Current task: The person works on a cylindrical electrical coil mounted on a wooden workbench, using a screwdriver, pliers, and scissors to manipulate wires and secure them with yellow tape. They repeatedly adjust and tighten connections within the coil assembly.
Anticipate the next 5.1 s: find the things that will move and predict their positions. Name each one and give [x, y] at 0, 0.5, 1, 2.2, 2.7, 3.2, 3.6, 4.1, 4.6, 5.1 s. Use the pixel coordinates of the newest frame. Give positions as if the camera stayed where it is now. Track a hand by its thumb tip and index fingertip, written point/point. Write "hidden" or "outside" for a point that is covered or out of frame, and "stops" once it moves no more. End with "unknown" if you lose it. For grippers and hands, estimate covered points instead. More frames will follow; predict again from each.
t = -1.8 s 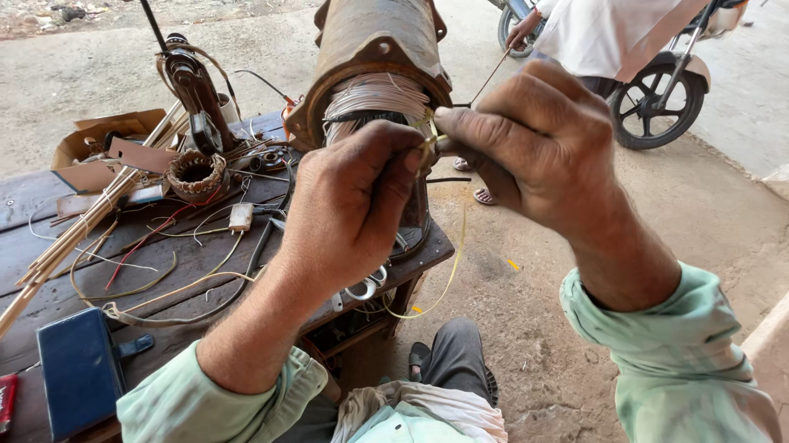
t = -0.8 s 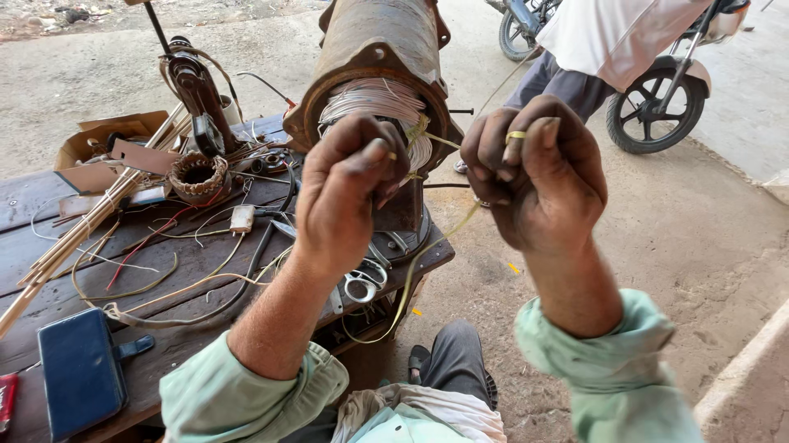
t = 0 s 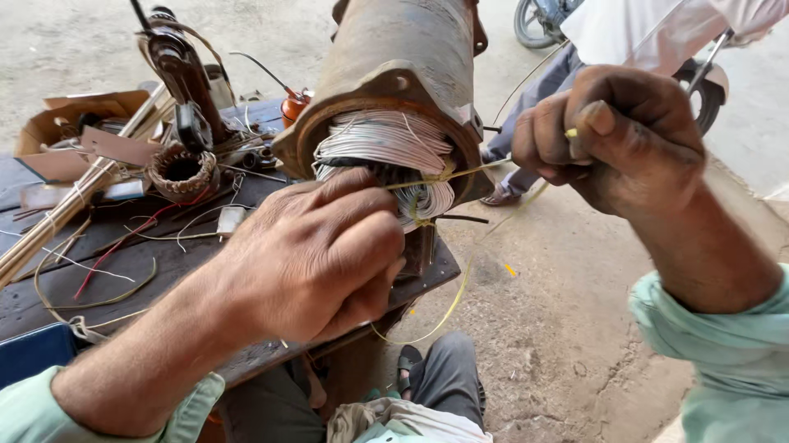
yellow binding strip: [444, 177] [466, 420] [428, 337] [400, 314] [463, 282] [424, 311] [414, 190] [479, 337] [417, 320] [348, 259]
left hand: [388, 256]/[377, 249] [462, 280]/[476, 259] [443, 280]/[469, 267] [423, 274]/[423, 271] [431, 249]/[430, 254] [430, 245]/[427, 252] [373, 217]/[379, 221] [427, 281]/[459, 262] [386, 273]/[413, 259] [257, 286]/[291, 261]
right hand: [600, 117]/[578, 156] [481, 413]/[507, 378] [481, 250]/[475, 234] [469, 252]/[478, 250] [479, 189]/[460, 171] [461, 225]/[464, 197] [542, 91]/[547, 98] [521, 174]/[507, 189] [520, 151]/[512, 166] [541, 245]/[531, 241]

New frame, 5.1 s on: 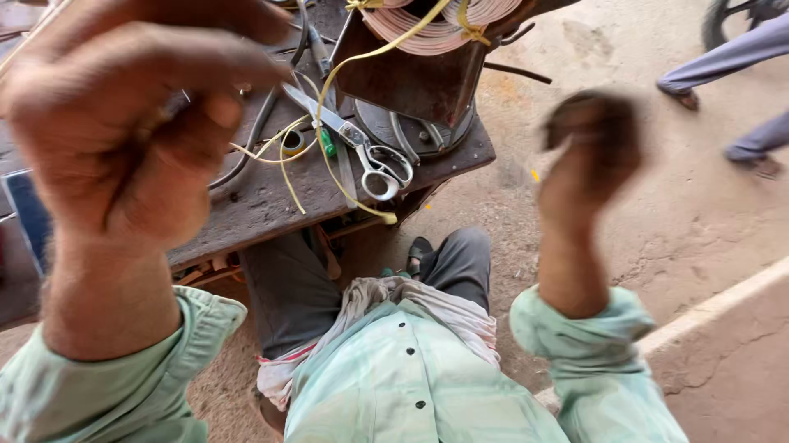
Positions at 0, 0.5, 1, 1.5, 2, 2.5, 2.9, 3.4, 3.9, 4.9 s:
yellow binding strip: [335, 74] outside [362, 226] outside outside [434, 27] [451, 18] [455, 27] [456, 25] [285, 41]
large metal scissors: [357, 141] [356, 172] [403, 195] [533, 209] [565, 121] [583, 45] [599, 11] [593, 12] [587, 31] [383, 167]
left hand: [218, 91]/[261, 64] [387, 70]/outside [446, 1]/outside [376, 38]/[387, 18] [383, 72]/[406, 49] [418, 151]/[466, 93] [445, 155]/[488, 97] [451, 154]/[494, 95] [444, 149]/[495, 91] [272, 72]/[282, 57]
right hand: [582, 114]/[571, 110] [362, 192]/[362, 167] [421, 224]/[425, 221] [485, 235]/[511, 208] [496, 158]/[557, 134] [544, 50]/[601, 57] [591, 16]/[633, 34] [596, 7]/[632, 28] [596, 25]/[622, 65] [394, 203]/[421, 185]

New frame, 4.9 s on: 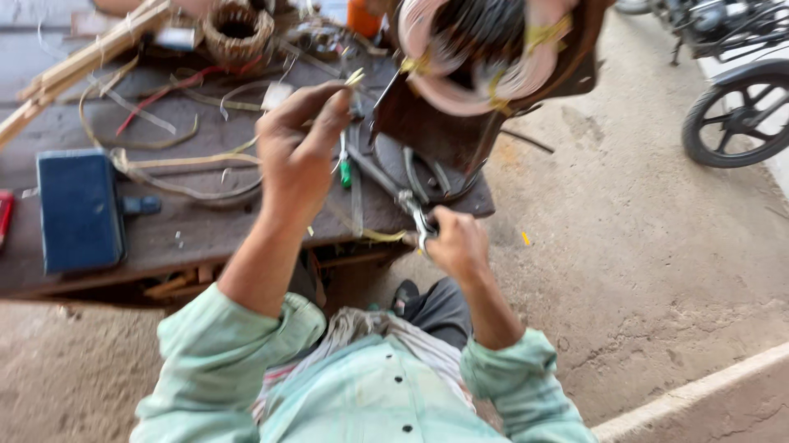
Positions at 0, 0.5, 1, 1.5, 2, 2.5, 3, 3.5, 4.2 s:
yellow binding strip: [355, 79] [409, 121] [408, 272] [315, 273] [314, 155] [380, 204] [458, 89] [436, 213] [418, 231]
large metal scissors: [407, 203] [426, 220] [396, 163] [379, 174] [389, 171] [357, 147] stops
green-handled bent screwdriver: [345, 170] [345, 170] [345, 170] [344, 170] [333, 161] [399, 217] [573, 328] [762, 325] [614, 235]
left hand: [341, 102]/[350, 91] [416, 148]/[412, 131] [405, 217]/[407, 202] [365, 177]/[342, 140] [332, 160]/[318, 139] [399, 232]/[387, 192] [476, 136]/[473, 51] [517, 110]/[524, 41] [513, 131]/[507, 40]
right hand: [407, 239]/[435, 226] [402, 207]/[409, 193] [403, 186]/[397, 167] [385, 218]/[391, 194] [376, 218]/[385, 183] [394, 233]/[409, 201] [514, 303]/[584, 310] [706, 279]/outside [568, 170]/[623, 167]

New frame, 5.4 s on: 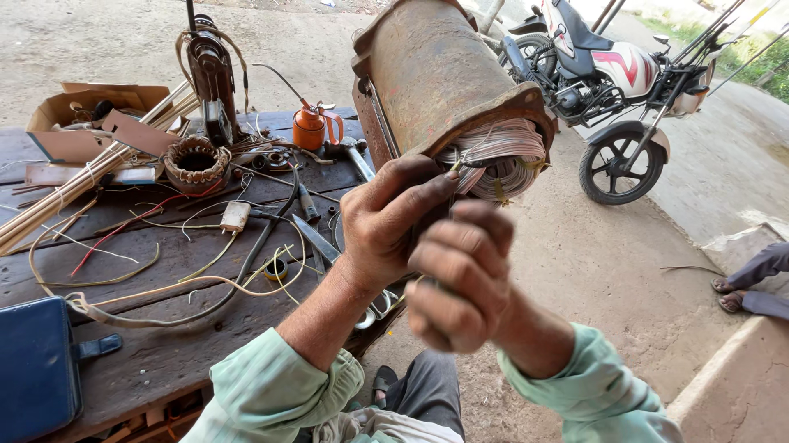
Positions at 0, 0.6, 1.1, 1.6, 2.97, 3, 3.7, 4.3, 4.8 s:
yellow binding strip: [454, 169] [431, 167] [438, 173] [439, 183] [433, 166] [432, 165] [440, 161] [442, 150] [462, 145]
green-handled bent screwdriver: [451, 209] [449, 210] [458, 206] [470, 203] [469, 192] [468, 194] [457, 198] [463, 190] [450, 218]
left hand: [449, 205]/[452, 172] [451, 206]/[450, 172] [455, 207]/[452, 175] [463, 197]/[462, 173] [457, 188]/[454, 157] [457, 187]/[453, 156] [464, 199]/[456, 163] [449, 192]/[459, 160] [483, 189]/[472, 143]
right hand: [399, 308]/[406, 279] [359, 305]/[379, 296] [376, 308]/[396, 290] [397, 301]/[420, 282] [395, 251]/[414, 242] [392, 252]/[412, 243] [356, 268]/[379, 255] [370, 232]/[398, 227] [439, 198]/[456, 208]

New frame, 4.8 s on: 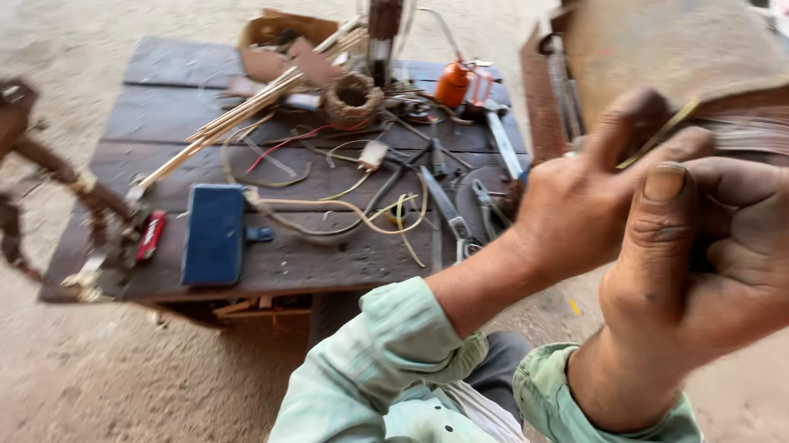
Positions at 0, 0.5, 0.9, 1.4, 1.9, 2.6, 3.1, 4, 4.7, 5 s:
yellow binding strip: [663, 129] [579, 127] [415, 220] [459, 288] stops
green-handled bent screwdriver: [651, 205] [621, 228] [600, 243] [642, 149] [632, 116] [540, 79] [568, 75] [567, 110] [597, 138] [603, 132]
cylindrical motor stator with coil: [678, 74] [678, 74] [678, 74] [678, 74] [657, 115] [618, 93] [615, 93] [650, 95] [657, 88] [658, 90]
left hand: [680, 184]/[694, 129] [560, 186]/[593, 144] [432, 169]/[418, 128] [600, 221]/[628, 165] [553, 181]/[612, 136] [491, 103]/[548, 75] [527, 97]/[541, 72] [521, 173]/[550, 129] [551, 188]/[586, 142] [557, 204]/[595, 141]
right hand: [653, 180]/[662, 196] [510, 237]/[556, 218] [515, 228]/[567, 203] [494, 317]/[584, 234] [671, 176]/outside [593, 154]/[753, 92] [612, 158]/[748, 97] [655, 162]/[788, 99] [680, 165]/outside [673, 165]/outside

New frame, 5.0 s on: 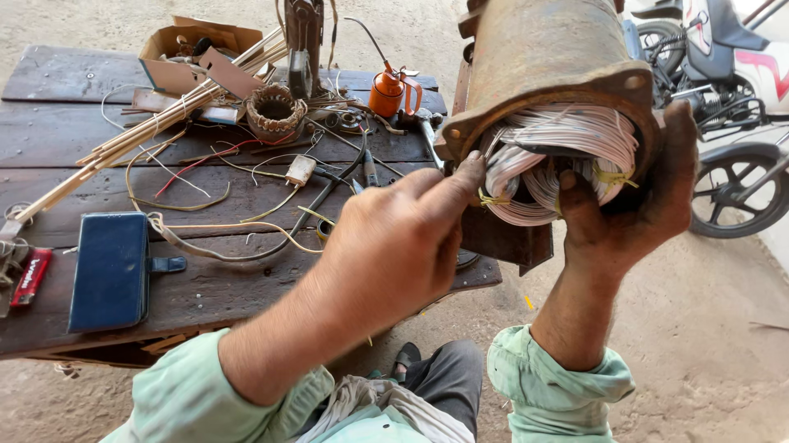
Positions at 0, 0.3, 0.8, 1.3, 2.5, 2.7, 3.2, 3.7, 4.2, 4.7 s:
yellow binding strip: [370, 341] [370, 341] [370, 341] [370, 341] [370, 341] [370, 341] [389, 363] [361, 338] [402, 330] [368, 312]
green-handled bent screwdriver: [489, 145] [485, 138] [488, 133] [394, 122] hidden hidden hidden hidden hidden hidden
cylindrical motor stator with coil: [552, 98] [548, 100] [546, 103] [533, 111] hidden hidden hidden hidden hidden [550, 183]
left hand: [454, 221]/[482, 155] [432, 201]/[466, 153] [445, 164]/[477, 143] [415, 132]/[403, 122] [288, 229]/[279, 232] [339, 308]/[333, 306] [376, 363]/[384, 383] [311, 322]/[327, 344] [360, 355]/[357, 348] [374, 377]/[384, 354]
right hand: [568, 174]/[685, 111] [558, 173]/[668, 113] [557, 168]/[661, 113] [551, 171]/[647, 118] [573, 290]/[586, 288] [437, 330]/[439, 326] [393, 347]/[391, 339] [428, 383]/[427, 371] [441, 383]/[432, 372] [411, 391]/[406, 376]

